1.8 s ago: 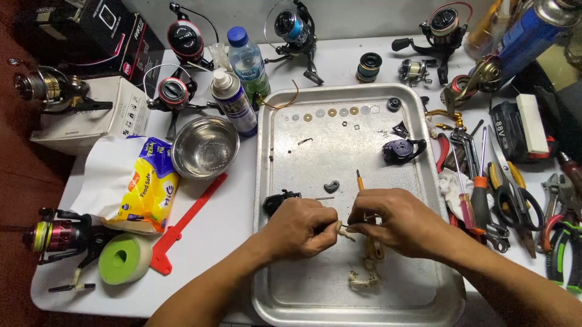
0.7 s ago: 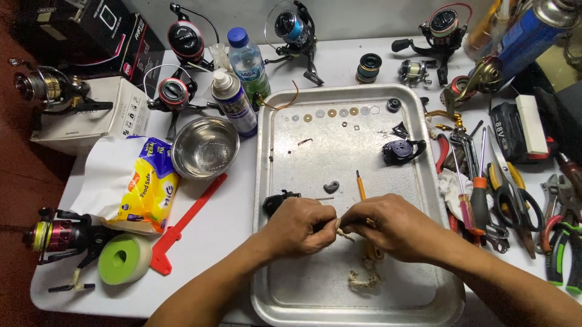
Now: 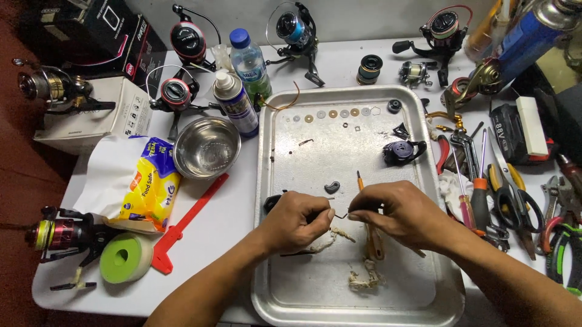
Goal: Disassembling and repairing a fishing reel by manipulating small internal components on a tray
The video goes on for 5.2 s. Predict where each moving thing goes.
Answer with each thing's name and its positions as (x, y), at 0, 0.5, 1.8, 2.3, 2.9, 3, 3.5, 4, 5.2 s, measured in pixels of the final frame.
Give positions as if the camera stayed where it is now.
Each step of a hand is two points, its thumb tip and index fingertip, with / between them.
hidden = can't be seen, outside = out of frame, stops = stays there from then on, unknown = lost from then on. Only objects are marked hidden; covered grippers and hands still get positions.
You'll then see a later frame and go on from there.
small piece of sandpaper: hidden (346, 228) hidden hidden hidden hidden (345, 220) hidden (348, 203)
left hand: (332, 211)/(319, 227) (337, 217)/(323, 229) (343, 229)/(327, 233) (338, 222)/(324, 231) (337, 221)/(327, 233) (336, 217)/(325, 232) (332, 212)/(322, 234) (336, 221)/(325, 243) (332, 201)/(327, 227)
right hand: (352, 212)/(349, 210) (351, 224)/(340, 221) (352, 227)/(349, 225) (352, 224)/(349, 222) (353, 232)/(353, 229) (352, 228)/(354, 226) (349, 218)/(337, 215) (347, 234)/(348, 234) (354, 209)/(348, 195)

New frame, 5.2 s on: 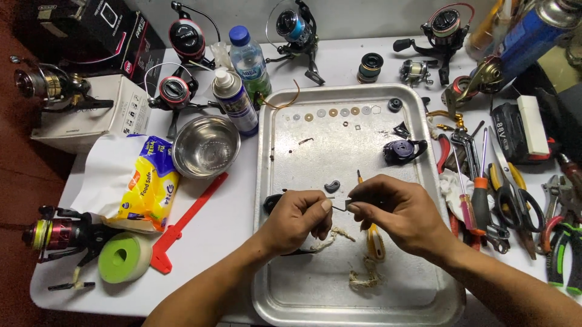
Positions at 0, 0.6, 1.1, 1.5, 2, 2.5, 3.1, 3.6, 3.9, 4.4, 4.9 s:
thin bent metal wire: (338, 209) (341, 209) (342, 210) (341, 212) (340, 211) (342, 213) (344, 222) (342, 219) (341, 214) stops
small piece of sandpaper: (349, 203) (347, 201) (345, 207) (346, 208) (345, 206) (348, 208) (349, 219) (347, 218) (346, 211) (343, 199) (342, 197)
left hand: (333, 201)/(328, 228) (337, 208)/(335, 230) (341, 214)/(335, 233) (337, 213)/(331, 232) (336, 211)/(332, 231) (337, 210)/(334, 231) (341, 220)/(335, 242) (340, 220)/(333, 240) (336, 212)/(330, 232) (343, 219)/(331, 231) (343, 218)/(331, 231)
right hand: (355, 210)/(349, 195) (351, 204)/(347, 211) (349, 210)/(349, 216) (348, 209)/(349, 217) (350, 206)/(348, 217) (350, 212)/(349, 219) (352, 225)/(355, 234) (351, 223)/(353, 228) (351, 211)/(351, 220) (348, 207)/(351, 217) (347, 205)/(347, 214)

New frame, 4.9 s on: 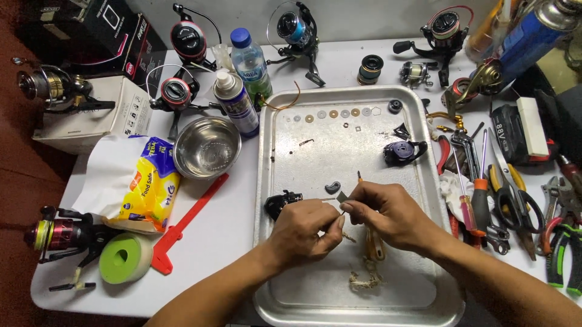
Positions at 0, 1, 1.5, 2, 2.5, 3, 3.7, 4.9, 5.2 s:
thin bent metal wire: (343, 213) (342, 210) (342, 210) (351, 200) (353, 183) hidden hidden (346, 180) (346, 180)
small piece of sandpaper: (342, 197) (350, 199) (351, 205) (352, 195) (364, 178) (365, 198) (358, 189) (352, 176) (351, 175)
left hand: (343, 218)/(331, 231) (334, 208)/(328, 235) (335, 204)/(334, 227) (347, 208)/(346, 199) (348, 189)/(351, 188) (367, 195)/(369, 203) (356, 188)/(360, 198) (340, 180)/(345, 185) (345, 181)/(352, 186)
right hand: (347, 205)/(347, 214) (355, 196)/(347, 203) (353, 202)/(349, 209) (355, 192)/(352, 204) (371, 181)/(359, 175) (371, 197)/(374, 199) (362, 189)/(363, 190) (356, 175)/(354, 176) (353, 174)/(351, 177)

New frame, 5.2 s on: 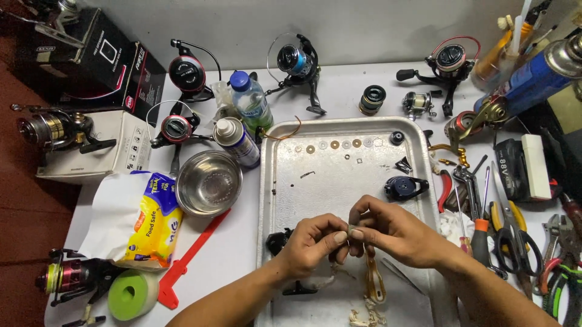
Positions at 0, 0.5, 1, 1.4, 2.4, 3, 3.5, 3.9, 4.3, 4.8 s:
thin bent metal wire: (346, 232) (346, 230) (346, 228) (349, 235) (360, 257) (362, 257) (362, 254) stops
small piece of sandpaper: (351, 230) (350, 233) (359, 214) (346, 232) hidden hidden hidden hidden hidden hidden
left hand: (345, 236)/(352, 239) (346, 240)/(351, 243) (339, 230)/(346, 232) (346, 239)/(350, 242) (356, 259)/(362, 262) (357, 259)/(363, 260) (356, 257)/(361, 255) stops
right hand: (353, 231)/(351, 230) (352, 235)/(353, 232) (361, 215)/(359, 216) (349, 237)/(354, 233) (359, 276)/(368, 262) (361, 274)/(375, 257) (360, 273)/(372, 259) (360, 268)/(373, 256) (361, 262)/(383, 251) (363, 260)/(387, 246)

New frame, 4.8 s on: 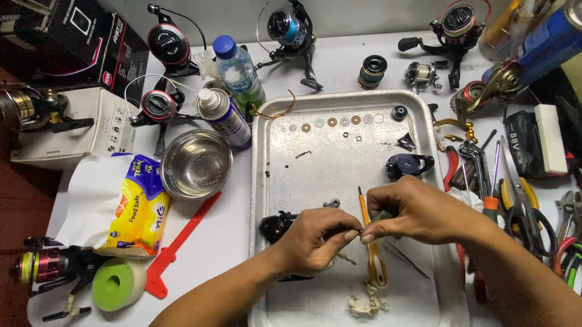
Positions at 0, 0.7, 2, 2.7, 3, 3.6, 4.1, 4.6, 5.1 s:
thin bent metal wire: (361, 231) (354, 218) (354, 217) (349, 211) (347, 210) (347, 204) (349, 200) (348, 208) (350, 210)
small piece of sandpaper: hidden (357, 213) (366, 195) (352, 208) (351, 204) (352, 202) (362, 201) (358, 203) (352, 204)
left hand: (354, 234)/(360, 233) (346, 221)/(352, 222) (347, 222)/(354, 222) (347, 218)/(346, 220) (348, 219)/(349, 211) (343, 212)/(344, 205) (344, 211)/(345, 207) (347, 215)/(345, 208) (349, 216)/(353, 214)
right hand: (363, 242)/(389, 226) (359, 214)/(376, 220) (366, 196)/(368, 208) (353, 217)/(363, 216) (353, 212)/(367, 212) (356, 207)/(356, 206) (365, 203)/(367, 211) (364, 207)/(351, 191) (355, 207)/(358, 210)

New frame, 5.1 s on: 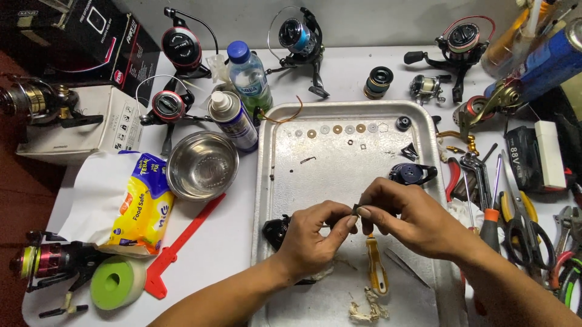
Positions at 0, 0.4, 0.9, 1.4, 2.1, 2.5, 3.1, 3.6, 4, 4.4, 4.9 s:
small piece of sandpaper: (356, 210) (357, 212) (370, 202) (356, 206) (354, 201) (358, 207) (357, 215) (356, 216) (364, 204) (358, 206) (352, 208)
left hand: (354, 222)/(358, 219) (356, 225)/(357, 222) (345, 218)/(344, 222) (349, 224)/(348, 226) (349, 223)/(350, 225) (342, 212)/(341, 219) (344, 223)/(344, 228) (345, 220)/(345, 224) (341, 216)/(341, 222) (345, 219)/(344, 224) (347, 223)/(349, 225)
right hand: (360, 213)/(362, 216) (362, 217)/(363, 223) (372, 206)/(368, 202) (358, 218)/(367, 224) (356, 214)/(366, 225) (360, 214)/(370, 225) (357, 222)/(364, 225) (358, 218)/(361, 223) (367, 210)/(377, 222) (359, 217)/(369, 223) (353, 214)/(370, 226)

